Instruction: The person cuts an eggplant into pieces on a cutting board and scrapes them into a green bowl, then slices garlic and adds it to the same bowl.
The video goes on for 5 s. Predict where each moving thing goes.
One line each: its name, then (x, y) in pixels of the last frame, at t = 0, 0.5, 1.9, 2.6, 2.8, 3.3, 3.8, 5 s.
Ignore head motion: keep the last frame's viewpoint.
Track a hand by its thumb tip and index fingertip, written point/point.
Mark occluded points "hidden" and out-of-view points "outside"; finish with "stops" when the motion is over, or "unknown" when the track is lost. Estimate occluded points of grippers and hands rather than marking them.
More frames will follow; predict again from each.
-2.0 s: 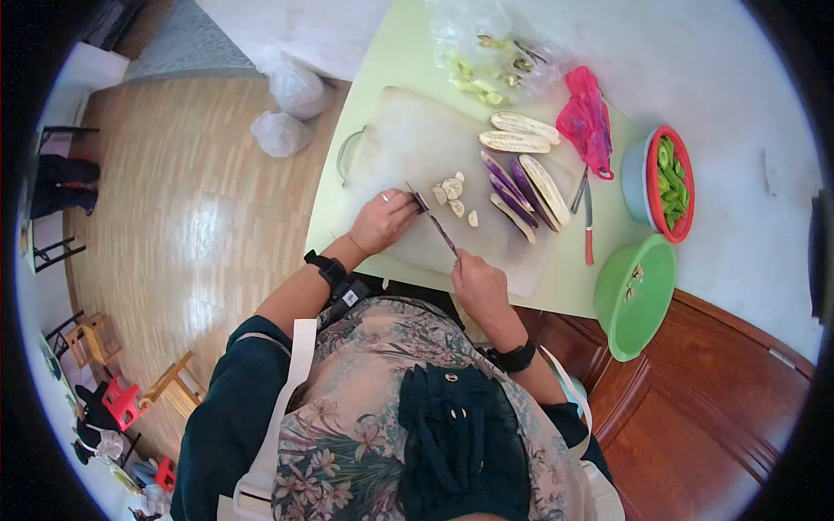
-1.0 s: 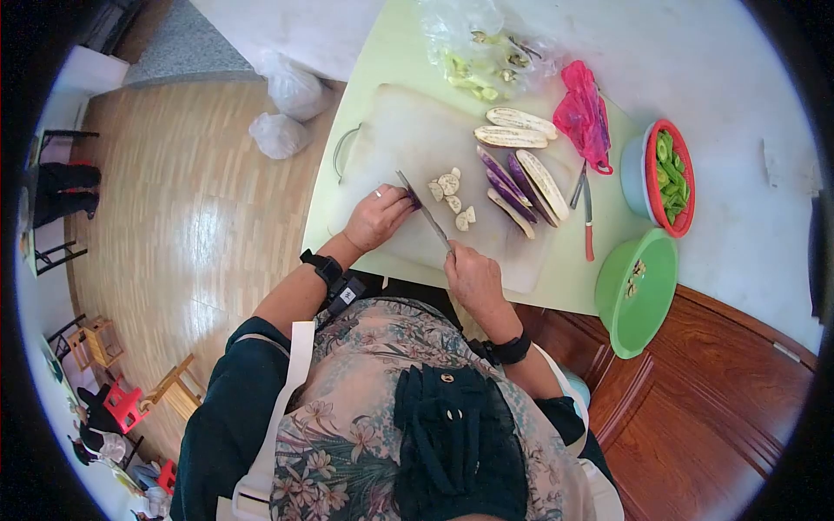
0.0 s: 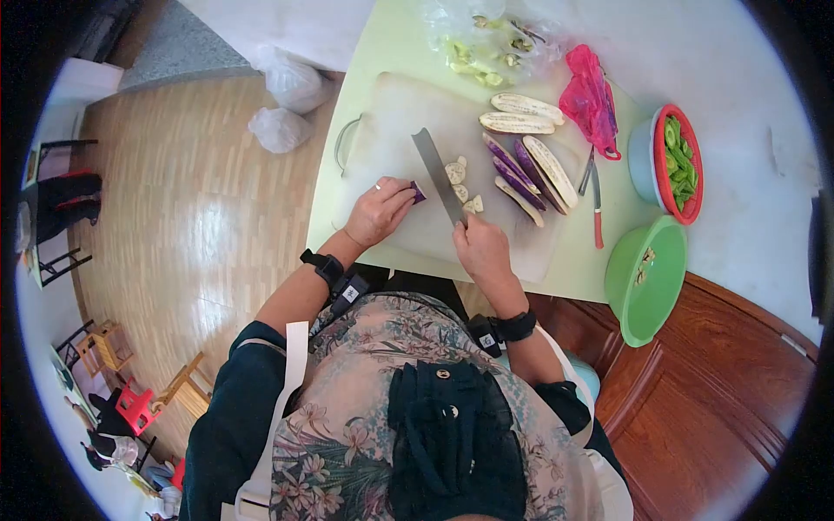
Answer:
cleaver with wooden handle: (439, 176) (426, 201) (407, 178) (445, 184) (444, 198) (436, 188) (437, 164) (436, 172)
purple eggplant half: (413, 193) (410, 194) (411, 195) (427, 181) stops
left hand: (408, 203)/(411, 193) (407, 203)/(412, 193) (409, 204)/(412, 194) (422, 197)/(427, 182) stops
right hand: (458, 223)/(462, 223) (455, 250)/(456, 240) (436, 230)/(438, 226) (470, 233)/(475, 231) (476, 243)/(480, 242) (475, 238)/(475, 230) (464, 213)/(465, 208) (464, 221)/(465, 215)

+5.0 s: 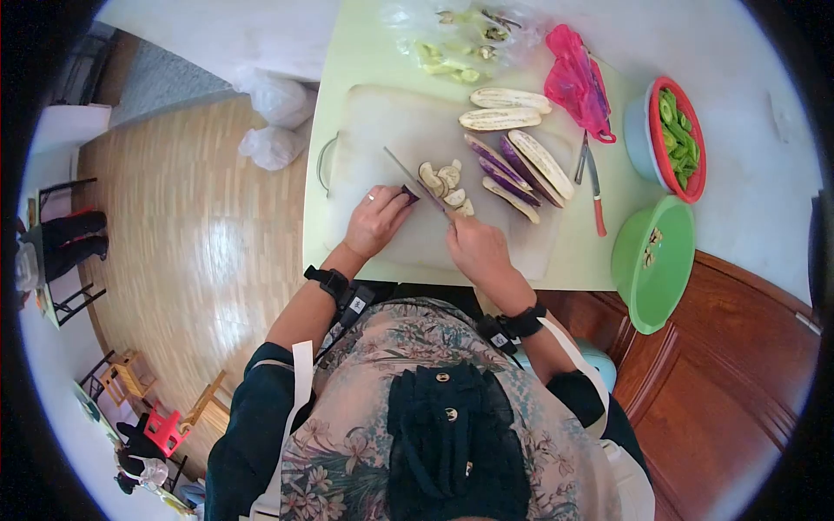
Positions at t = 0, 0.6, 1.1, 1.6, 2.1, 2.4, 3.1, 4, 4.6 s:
cleaver with wooden handle: (418, 182) (422, 211) (413, 175) (421, 214) (406, 197) (406, 184) (416, 214) (410, 210) (388, 189)
right hand: (452, 230)/(454, 223) (466, 258)/(465, 249) (445, 225)/(446, 220) (462, 260)/(463, 254) (445, 238)/(444, 232) (440, 230)/(441, 226) (458, 258)/(458, 252) (447, 254)/(451, 249) (427, 234)/(430, 230)

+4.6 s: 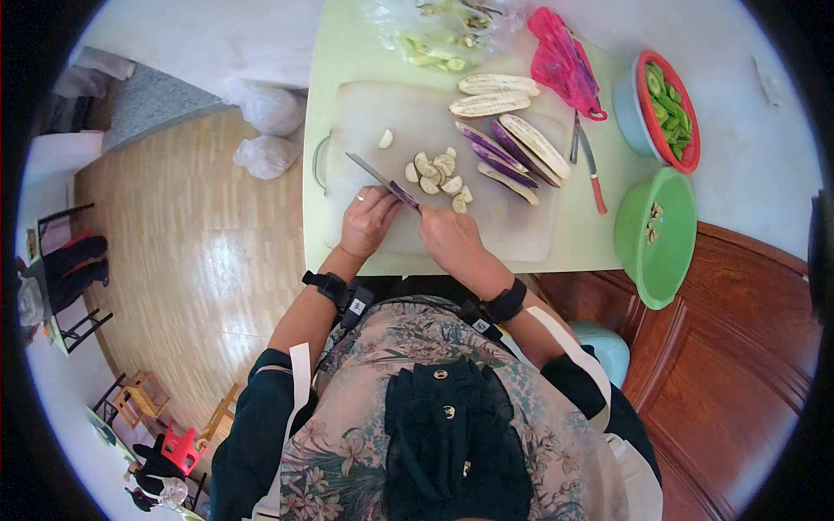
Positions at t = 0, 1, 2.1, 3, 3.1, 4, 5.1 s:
cleaver with wooden handle: (384, 182) (399, 197) (396, 198) (386, 183) (402, 196) (382, 190) (409, 219)
purple eggplant half: (394, 194) (390, 196) (389, 198) (386, 198) stops
right hand: (427, 223)/(430, 219) (444, 240)/(445, 234) (438, 240)/(440, 232) (416, 225)/(420, 224) (420, 226)/(424, 225) (413, 240)/(412, 223) (451, 270)/(452, 249)

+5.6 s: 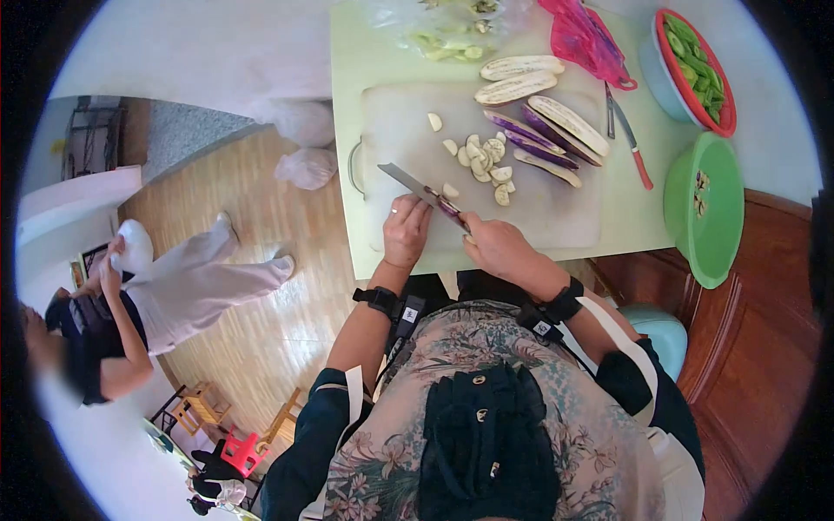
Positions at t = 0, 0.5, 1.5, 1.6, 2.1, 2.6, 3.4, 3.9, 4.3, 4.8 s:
cleaver with wooden handle: (424, 194) (446, 209) (442, 191) (446, 202) (451, 217) (432, 196) (485, 156) (550, 154) (567, 196) (556, 213)
pile of eggplant slices: (485, 162) (485, 162) (485, 162) (485, 162) (485, 162) (485, 162) (485, 162) (485, 162) (485, 162) (465, 174)
left hand: (427, 210)/(427, 200) (427, 209)/(427, 200) (427, 208)/(427, 201) (427, 208)/(428, 201) (423, 211)/(424, 205) (427, 208)/(428, 203) (430, 138)/(465, 138) (481, 165)/(480, 159) (510, 168)/(513, 129) (520, 199)/(517, 168)
right hand: (466, 241)/(469, 224) (489, 258)/(484, 231) (477, 242)/(477, 222) (486, 253)/(484, 230) (495, 268)/(492, 244) (471, 241)/(466, 218) (505, 217)/(505, 224) (553, 218)/(552, 219) (569, 257)/(563, 252) (559, 270)/(556, 272)

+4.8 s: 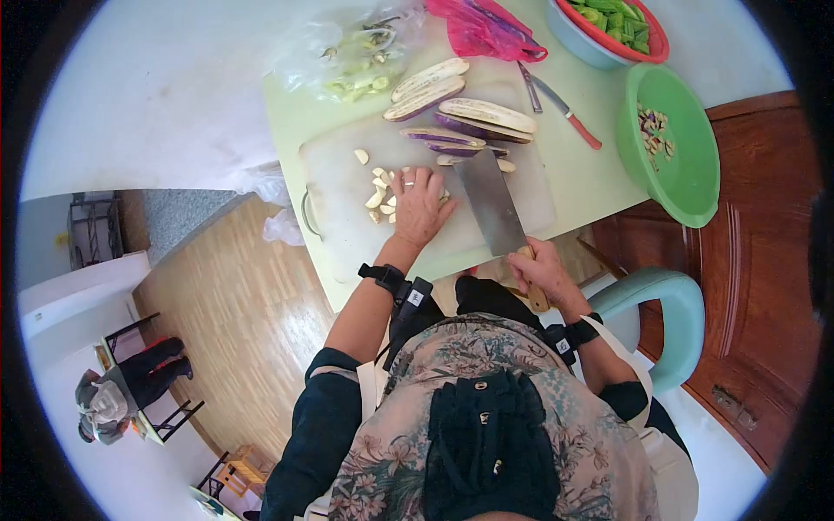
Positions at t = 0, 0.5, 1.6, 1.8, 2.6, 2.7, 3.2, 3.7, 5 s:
cleaver with wooden handle: (491, 203) (483, 224) (410, 209) (424, 205) (706, 175) (714, 186) (716, 168) (690, 163) (588, 165)
pile of eggplant slices: (397, 194) (407, 198) (395, 187) (407, 185) (664, 140) (656, 132) stops
slim purple eggplant half: (440, 135) (440, 135) (440, 135) (440, 135) (440, 135) (440, 135) (440, 135) (441, 134) (393, 171)
left hand: (456, 201)/(441, 173) (398, 189)/(389, 168) (407, 201)/(388, 170) (422, 197)/(401, 168) (682, 120)/(676, 107) (676, 111)/(670, 98) (690, 132)/(676, 108) (499, 130)/(505, 117) (406, 118)/(408, 96)
right hand: (509, 257)/(511, 260) (494, 266)/(495, 277) (401, 253)/(405, 263) (420, 253)/(427, 262) (682, 212)/(677, 223) (693, 211)/(688, 222) (692, 202)/(691, 212) (673, 212)/(672, 214) (578, 231)/(576, 232)

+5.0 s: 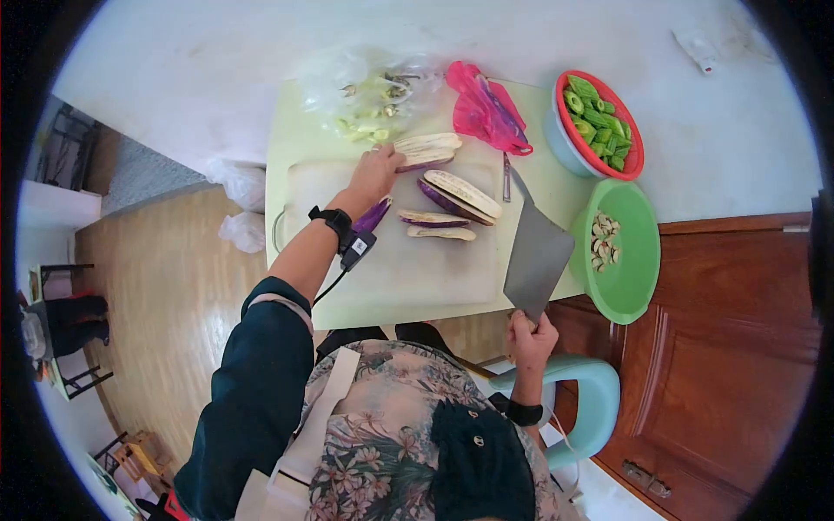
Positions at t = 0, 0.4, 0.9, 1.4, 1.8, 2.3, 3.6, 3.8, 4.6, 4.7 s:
cleaver with wooden handle: (537, 260) (535, 279) (543, 285) (548, 283) (566, 285) (574, 274) (559, 250) (548, 250) (486, 240) (479, 240)
slim purple eggplant half: (373, 216) (373, 216) (373, 216) (373, 216) (373, 216) (373, 216) (373, 216) (373, 216) (350, 236) (349, 236)
purple eggplant half: (420, 159) (407, 159) (400, 154) stops
long purple eggplant half: (464, 191) (464, 191) (469, 190) (475, 168) (479, 165) (471, 157) stops
long purple eggplant half: (452, 204) (452, 204) (452, 204) (466, 188) (457, 182) stops
slim purple eggplant half: (440, 233) (440, 233) (440, 233) (440, 233) (440, 233) (440, 233) (465, 236) (465, 239) (443, 243) (443, 243)
left hand: (393, 175)/(402, 156) (382, 162)/(388, 141) (435, 199)/(444, 192) (447, 172)/(453, 163) (461, 163)/(471, 157) (460, 186)/(464, 175) (453, 249)/(457, 232) (440, 258)/(446, 235) (346, 254)/(352, 226) (348, 252)/(362, 233)
right hand: (515, 312)/(513, 312) (510, 329)/(511, 322) (518, 331)/(518, 325) (527, 328)/(527, 326) (547, 328)/(546, 323) (560, 317)/(559, 316) (550, 299)/(547, 300) (542, 298)/(540, 297) (483, 295)/(482, 293) (476, 297)/(474, 296)

